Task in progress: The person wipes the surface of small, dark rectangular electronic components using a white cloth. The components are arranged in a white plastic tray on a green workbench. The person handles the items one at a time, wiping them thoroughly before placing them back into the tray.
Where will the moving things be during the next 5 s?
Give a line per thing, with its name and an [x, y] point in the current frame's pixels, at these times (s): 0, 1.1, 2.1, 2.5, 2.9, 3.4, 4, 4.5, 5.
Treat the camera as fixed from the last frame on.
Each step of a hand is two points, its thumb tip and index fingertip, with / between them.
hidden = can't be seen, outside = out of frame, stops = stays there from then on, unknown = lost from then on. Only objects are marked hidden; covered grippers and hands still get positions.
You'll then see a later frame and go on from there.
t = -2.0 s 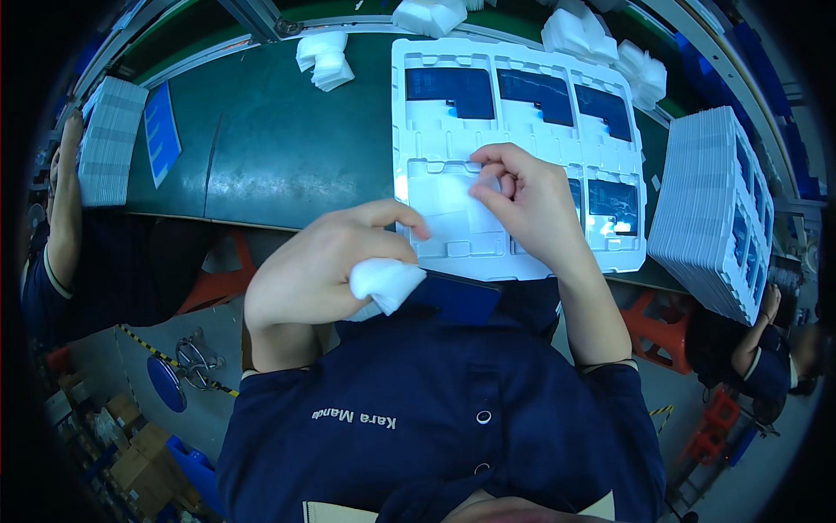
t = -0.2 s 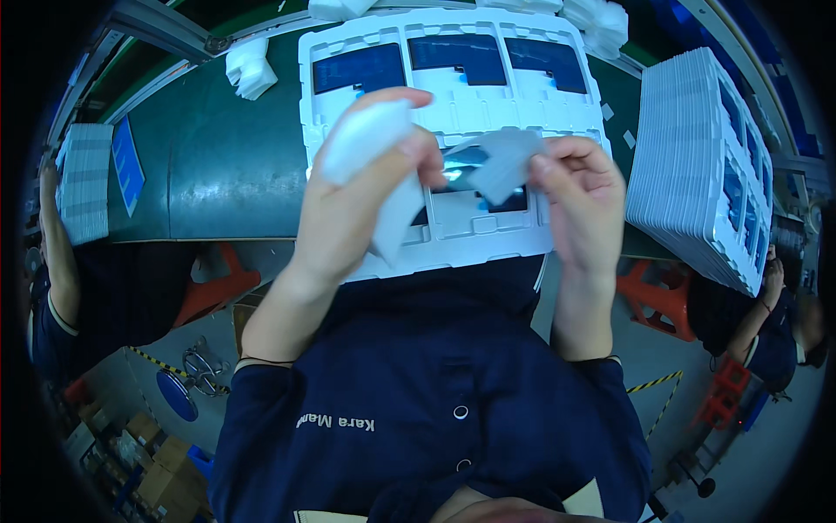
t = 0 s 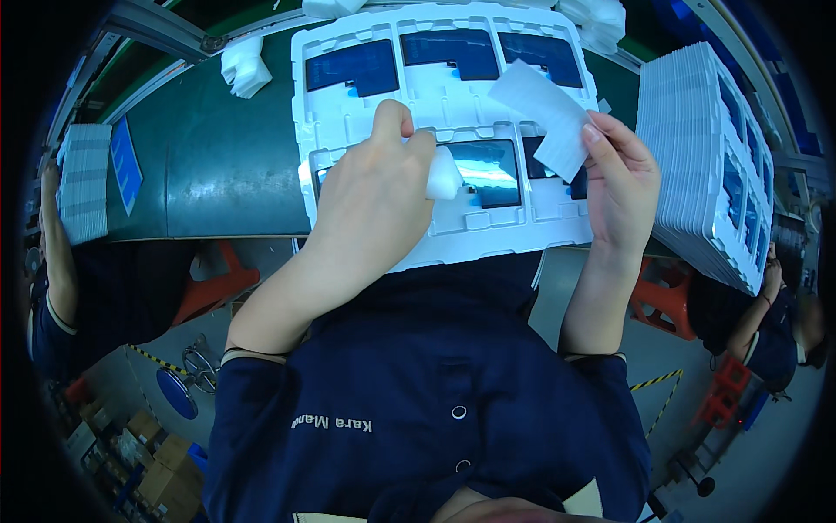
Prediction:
stack of white foam sheets: [443, 174] [413, 258] [373, 192] [322, 162] [429, 182] [504, 197] [492, 229] [503, 264] [494, 241]
dark rectangular component: [481, 170] [470, 267] [480, 177] [446, 192] stops
dark rectangular component: [551, 162] [551, 162] [551, 162] [551, 162] [551, 162] [549, 183] [554, 232] [534, 281] [545, 257]
thin white foam sheet: [543, 114] [468, 176] hidden hidden hidden hidden hidden hidden hidden
thin white foam sheet: hidden hidden hidden hidden hidden [635, 187] [553, 172] [543, 184] [545, 176]
left hand: [412, 187]/[423, 147] [401, 261]/[403, 246] [405, 166]/[416, 140] [325, 117]/[368, 98] [444, 140]/[456, 139] [482, 198]/[497, 161] [486, 239]/[498, 221] [484, 269]/[495, 256] [509, 253]/[511, 232]
right hand: [588, 135]/[587, 113] [506, 160]/[500, 134] [508, 223]/[496, 173] [530, 175]/[532, 117] [545, 190]/[575, 139] [634, 186]/[637, 167] [597, 165]/[598, 142] [573, 173]/[564, 143] [560, 272]/[562, 223]

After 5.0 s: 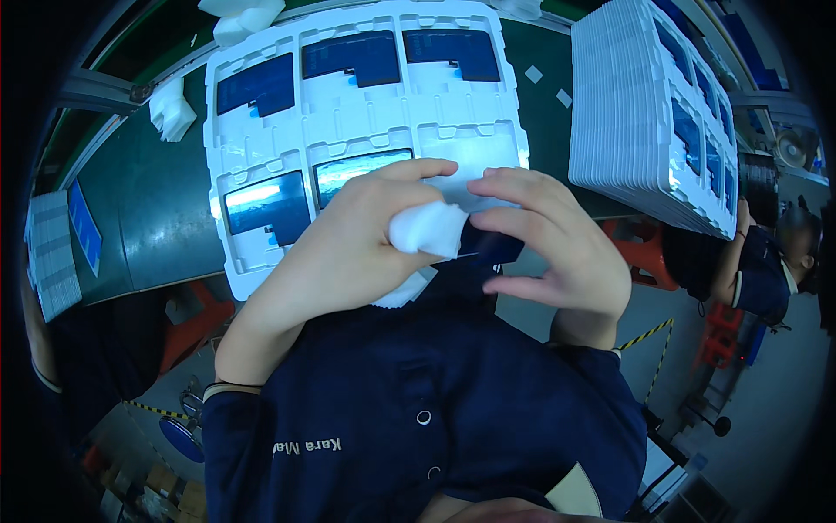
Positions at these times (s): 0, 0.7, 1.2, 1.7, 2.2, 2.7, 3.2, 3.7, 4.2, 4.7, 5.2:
stack of white foam sheets: [425, 238] [201, 173] [240, 220] [184, 168] [216, 140] [213, 192] [186, 172] [130, 185] [210, 123] [336, 95] [283, 141]
white plastic tray: [363, 131] [363, 138] [376, 155] stops
dark rectangular component: [486, 243] [477, 177] stops
dark rectangular component: [255, 85] [255, 85] [255, 85] [255, 85] [269, 125] [272, 191] [230, 150] [256, 124] [245, 128] [235, 132] [235, 132]
dark rectangular component: [350, 56] [350, 56] [350, 56] [350, 56] [350, 56] [350, 56] [350, 56] [350, 56] [359, 69] [366, 80] [344, 133]
thin white foam sheet: hidden hidden hidden [237, 100] [287, 55] [256, 129] hidden hidden hidden hidden hidden
thin white foam sheet: hidden hidden hidden hidden hidden hidden hidden hidden [242, 123] outside [342, 78]
left hand: [442, 248]/[441, 225] [191, 137]/[218, 115] [222, 184]/[254, 159] [208, 154]/[203, 138] [233, 154]/[221, 140] [236, 199]/[230, 187] [212, 162]/[223, 129] [112, 159]/[122, 139] [187, 79]/[222, 63] [328, 113]/[308, 77] [295, 153]/[289, 141]
right hand: [504, 256]/[491, 206] [484, 182]/[489, 117] [409, 189]/[401, 119] [270, 83]/[272, 77] [307, 48]/[299, 43] [285, 101]/[268, 90] [266, 170]/[211, 141] [274, 152]/[253, 111] [267, 107]/[269, 87] outside [367, 56]/[356, 43]

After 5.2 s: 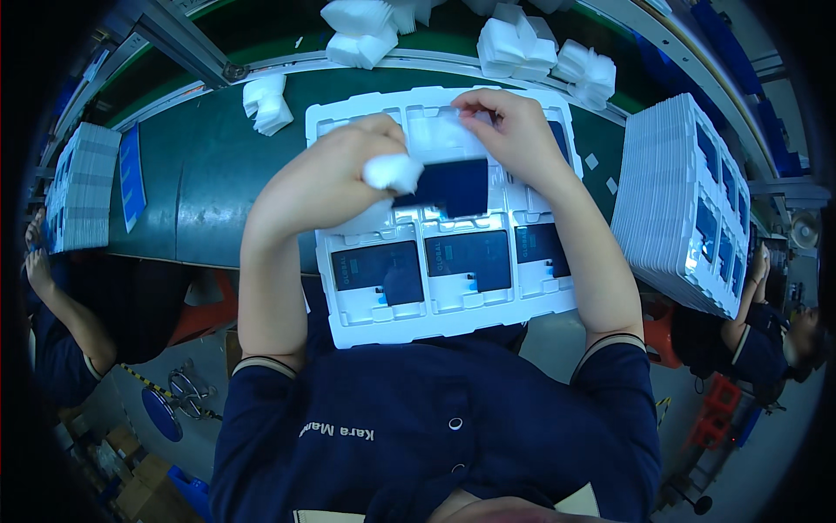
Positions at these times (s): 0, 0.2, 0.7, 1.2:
stack of white foam sheets: [392, 175] [418, 186] [402, 162] [301, 102]
dark rectangular component: [447, 184] [463, 206] [462, 176] [450, 135]
left hand: [400, 189]/[397, 176] [419, 200]/[413, 191] [426, 170]/[428, 151] [309, 61]/[323, 52]
right hand: [467, 119]/[459, 104] [466, 124]/[458, 108] [483, 183]/[463, 133] [465, 174]/[452, 122]

